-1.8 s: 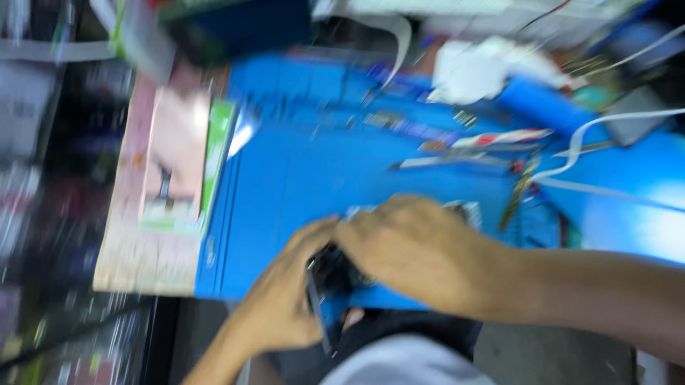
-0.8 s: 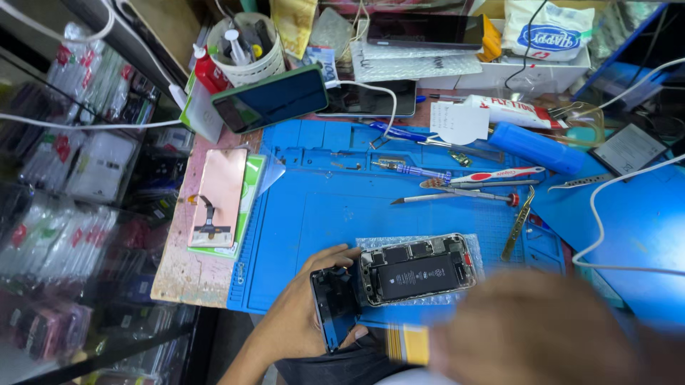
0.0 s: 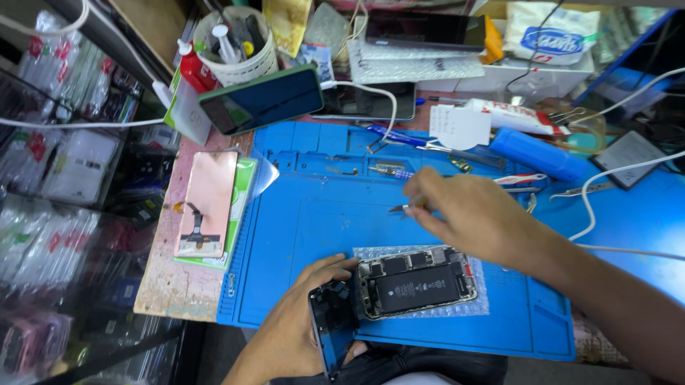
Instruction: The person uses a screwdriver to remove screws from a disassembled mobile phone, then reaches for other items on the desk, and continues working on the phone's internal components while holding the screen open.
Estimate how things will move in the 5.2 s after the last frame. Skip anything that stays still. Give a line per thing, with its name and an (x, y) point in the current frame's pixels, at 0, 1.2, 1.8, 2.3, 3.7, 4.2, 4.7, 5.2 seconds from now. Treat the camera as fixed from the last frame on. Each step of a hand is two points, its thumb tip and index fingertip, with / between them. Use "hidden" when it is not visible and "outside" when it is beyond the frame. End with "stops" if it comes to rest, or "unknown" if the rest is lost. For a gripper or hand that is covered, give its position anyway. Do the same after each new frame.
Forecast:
gold precision screwdriver: hidden (377, 151) (373, 153) (375, 155) hidden hidden (343, 162) (348, 156)
black phone screen assembly: (333, 324) (336, 339) (336, 337) (336, 337) (350, 335) stops
right hand: (412, 213)/(413, 190) (377, 153)/(388, 143) (366, 156)/(380, 146) (370, 156)/(382, 147) (353, 161)/(359, 154) (350, 159)/(360, 155) (355, 172)/(337, 161) (347, 162)/(350, 156)

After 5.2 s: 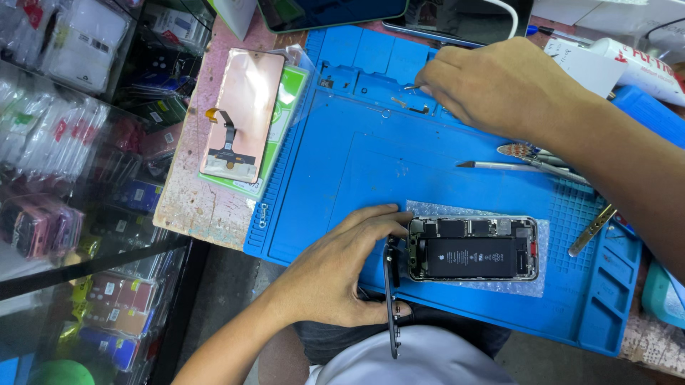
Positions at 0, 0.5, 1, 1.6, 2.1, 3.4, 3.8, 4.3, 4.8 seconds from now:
gold precision screwdriver: (426, 83) (435, 76) (441, 78) (454, 103) (479, 134) (461, 71) (456, 78) stops
black phone screen assembly: (392, 295) (391, 295) (388, 295) (394, 293) (390, 288) (388, 281) (388, 284) (387, 286) (383, 288)
right hand: (425, 91)/(429, 83) (427, 85)/(413, 77) (423, 96)/(418, 80) (432, 111)/(432, 89) (469, 137)/(478, 114) (446, 78)/(483, 54) (441, 85)/(478, 61) (440, 87)/(472, 64) (442, 81)/(476, 64)

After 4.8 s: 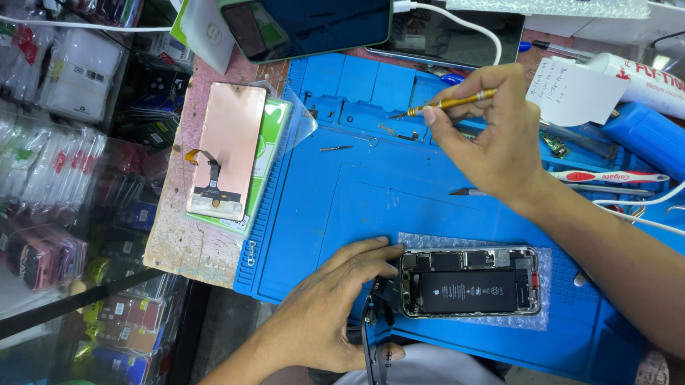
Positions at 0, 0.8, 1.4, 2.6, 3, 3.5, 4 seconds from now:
gold precision screwdriver: (446, 104) (450, 103) (432, 110) (489, 140) (515, 196) (501, 214) (495, 253)
right hand: (434, 110)/(470, 93) (434, 108)/(472, 87) (420, 117)/(447, 94) (485, 139)/(514, 118) (516, 192)/(537, 176) (500, 208)/(517, 195) (491, 256)/(518, 242)

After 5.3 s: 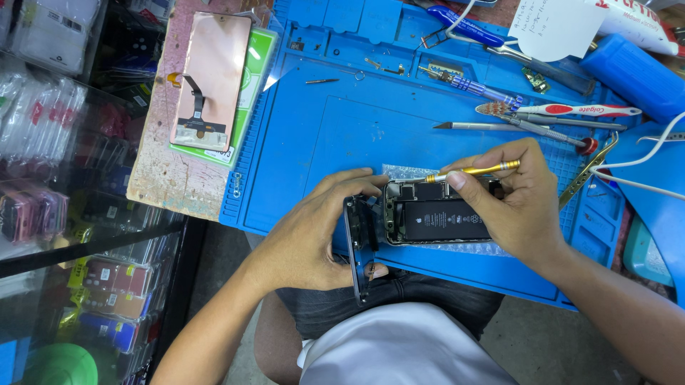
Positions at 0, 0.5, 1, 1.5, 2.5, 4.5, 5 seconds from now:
gold precision screwdriver: (463, 173) (464, 172) (462, 173) (461, 172) (463, 174) hidden (427, 174)
black phone screen assembly: (360, 246) (359, 247) (359, 247) (358, 248) (360, 248) (374, 227) (362, 240)
right hand: (458, 177)/(484, 161) (460, 177)/(483, 162) (458, 176)/(481, 162) (458, 175)/(483, 161) (458, 177)/(485, 162) (435, 173)/(445, 155) (429, 187)/(444, 171)

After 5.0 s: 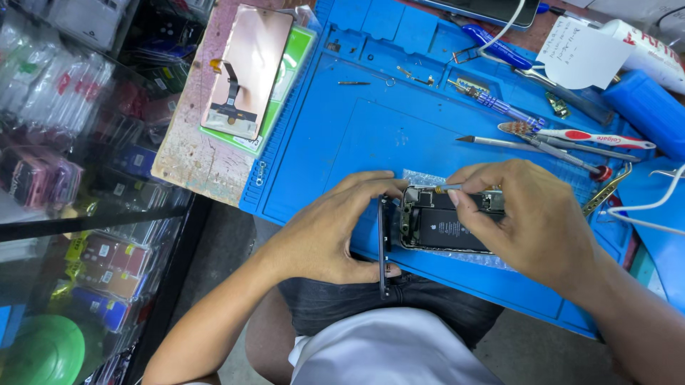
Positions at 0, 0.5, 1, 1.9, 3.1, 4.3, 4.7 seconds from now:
gold precision screwdriver: (456, 188) (476, 171) (480, 167) (481, 194) (485, 196) (482, 199) (465, 198)
right hand: (457, 201)/(473, 188) (467, 182)/(490, 157) (474, 177)/(494, 151) (479, 200)/(496, 187) (483, 203)/(499, 189) (479, 205)/(498, 196) (470, 216)/(483, 207)

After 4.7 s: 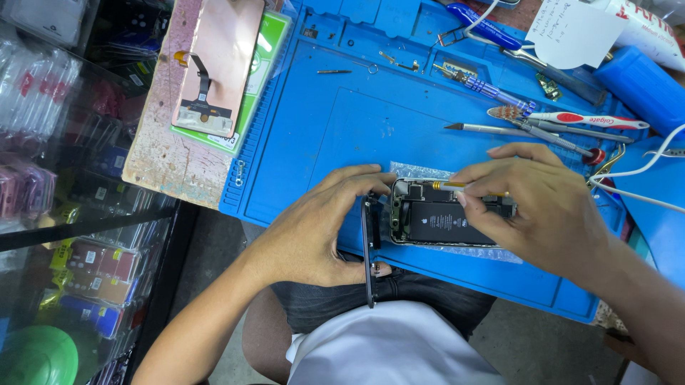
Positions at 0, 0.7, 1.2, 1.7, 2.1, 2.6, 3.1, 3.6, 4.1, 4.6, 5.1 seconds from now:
gold precision screwdriver: (455, 186) hidden hidden hidden hidden (452, 167) (486, 130) (480, 138) (635, 97) (481, 214) (496, 152)
black phone screen assembly: (369, 248) (373, 247) (370, 248) (372, 248) (369, 245) (367, 246) (365, 246) (364, 250) (355, 240) (358, 250) (359, 231)
right hand: (460, 204)/(474, 195) (428, 194)/(453, 185) (443, 197)/(464, 190) (429, 183)/(464, 177) (428, 184)/(455, 172) (446, 182)/(462, 171) (482, 143)/(481, 120) (483, 154)/(484, 134) (599, 114)/(587, 105) (489, 222)/(462, 182) (513, 181)/(506, 149)

